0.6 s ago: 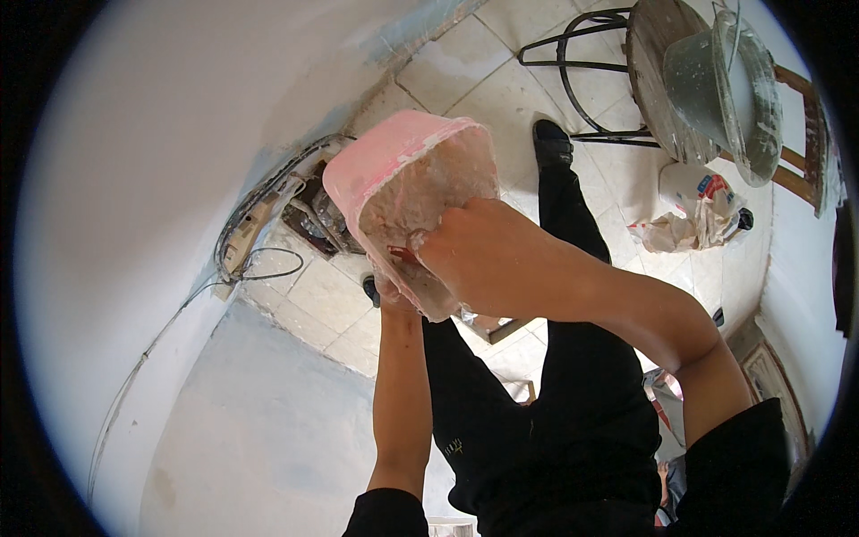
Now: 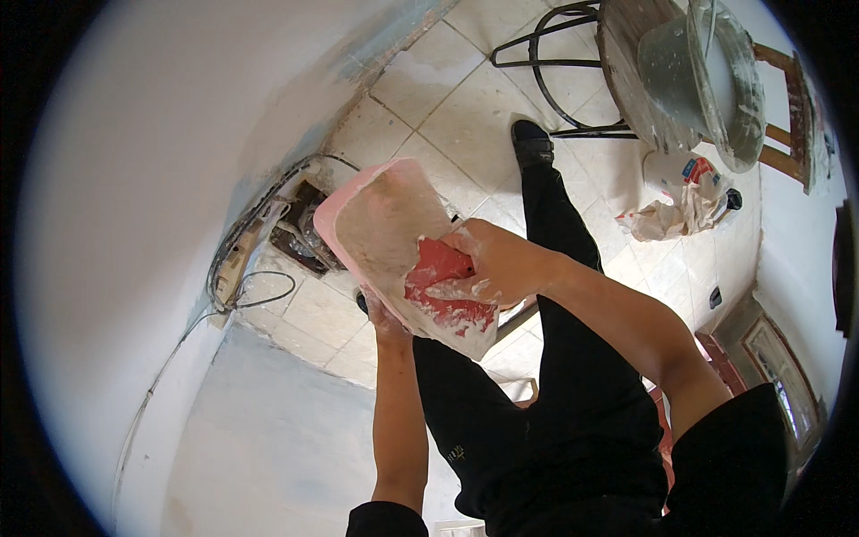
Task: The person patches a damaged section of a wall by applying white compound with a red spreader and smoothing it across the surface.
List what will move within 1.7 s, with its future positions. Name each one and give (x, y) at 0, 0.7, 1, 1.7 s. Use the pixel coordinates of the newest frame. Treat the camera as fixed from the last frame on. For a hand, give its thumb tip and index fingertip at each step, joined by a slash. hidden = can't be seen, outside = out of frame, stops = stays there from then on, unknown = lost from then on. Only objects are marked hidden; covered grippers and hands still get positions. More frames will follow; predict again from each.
pink plastic tub: (396, 244) (335, 304) (326, 316) (316, 325)
red spreader: (443, 282) (389, 108) (366, 91) (375, 98)
left hand: (364, 292)/(372, 250) (329, 313)/(348, 283) (322, 329)/(339, 295) (321, 328)/(334, 295)
right hand: (443, 291)/(433, 256) (379, 105)/(381, 106) (351, 101)/(364, 89) (380, 96)/(379, 94)

